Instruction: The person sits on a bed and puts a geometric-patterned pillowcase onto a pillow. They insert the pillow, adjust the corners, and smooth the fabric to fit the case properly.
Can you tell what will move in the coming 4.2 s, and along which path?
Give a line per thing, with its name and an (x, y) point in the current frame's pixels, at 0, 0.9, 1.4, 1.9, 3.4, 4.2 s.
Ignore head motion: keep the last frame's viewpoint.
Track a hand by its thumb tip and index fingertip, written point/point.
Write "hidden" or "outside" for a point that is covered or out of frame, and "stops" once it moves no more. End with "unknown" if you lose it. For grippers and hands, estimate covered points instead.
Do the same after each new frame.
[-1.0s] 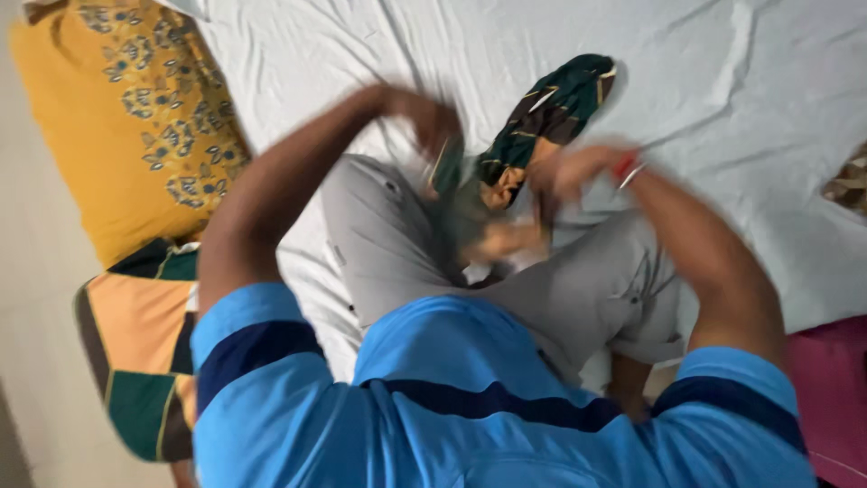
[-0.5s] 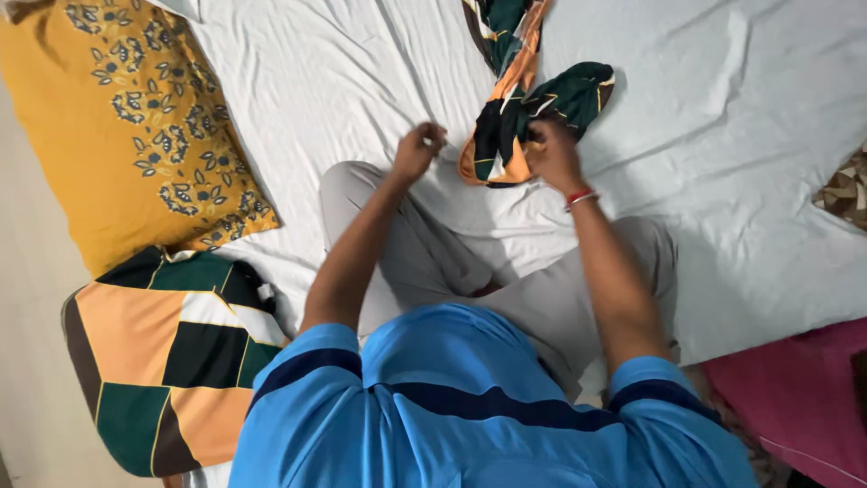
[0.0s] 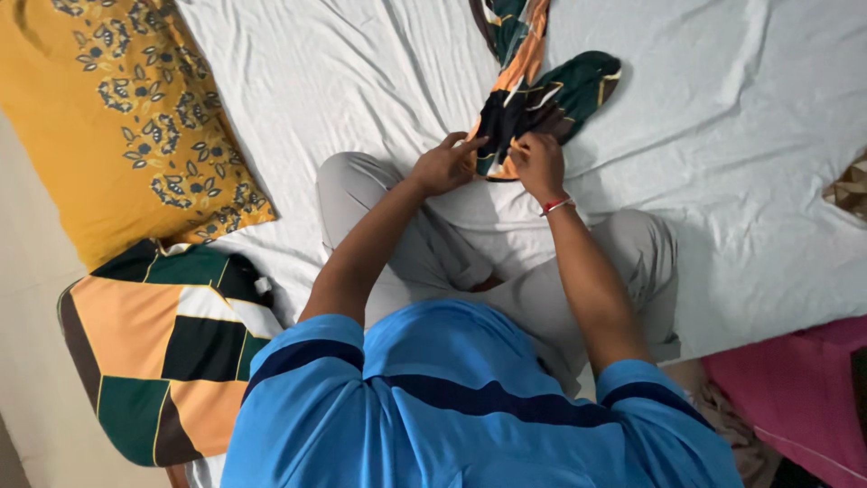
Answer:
green and orange geometric pillowcase: (526, 92) (529, 103) (594, 87) (594, 95) (532, 81) (510, 76)
left hand: (468, 178)/(478, 137) (514, 178)/(532, 158) (482, 173)/(486, 158) (547, 167)/(545, 118) (421, 142)/(417, 139) (392, 137)/(373, 99)
right hand: (509, 152)/(519, 150) (534, 141)/(529, 142) (677, 128)/(689, 117) (666, 143)/(685, 112) (700, 143)/(694, 138) (601, 135)/(619, 116)

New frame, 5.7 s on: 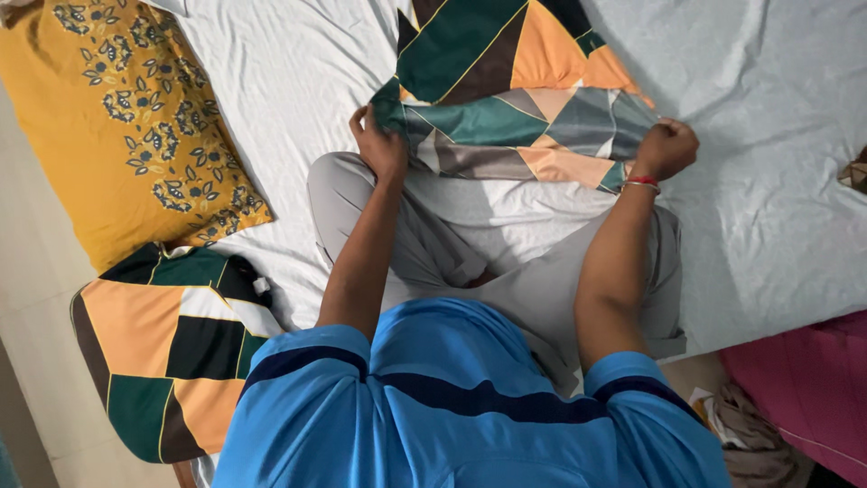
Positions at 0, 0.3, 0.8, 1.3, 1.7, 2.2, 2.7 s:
green and orange geometric pillowcase: (508, 79) (509, 78) (527, 61) (536, 17) stops
brown mosaic-patterned pillow: (856, 172) (856, 172) (856, 172) (856, 172) (856, 172) outside outside
left hand: (388, 131)/(372, 104) (391, 137)/(389, 119) (456, 142)/(457, 128) (574, 155)/(590, 134) (594, 165)/(606, 133) stops
right hand: (672, 124)/(669, 120) (671, 125)/(668, 119) (695, 127)/(698, 125) (754, 202)/(761, 201) (807, 209)/(805, 201) (811, 165)/(797, 170) (730, 140)/(731, 143)

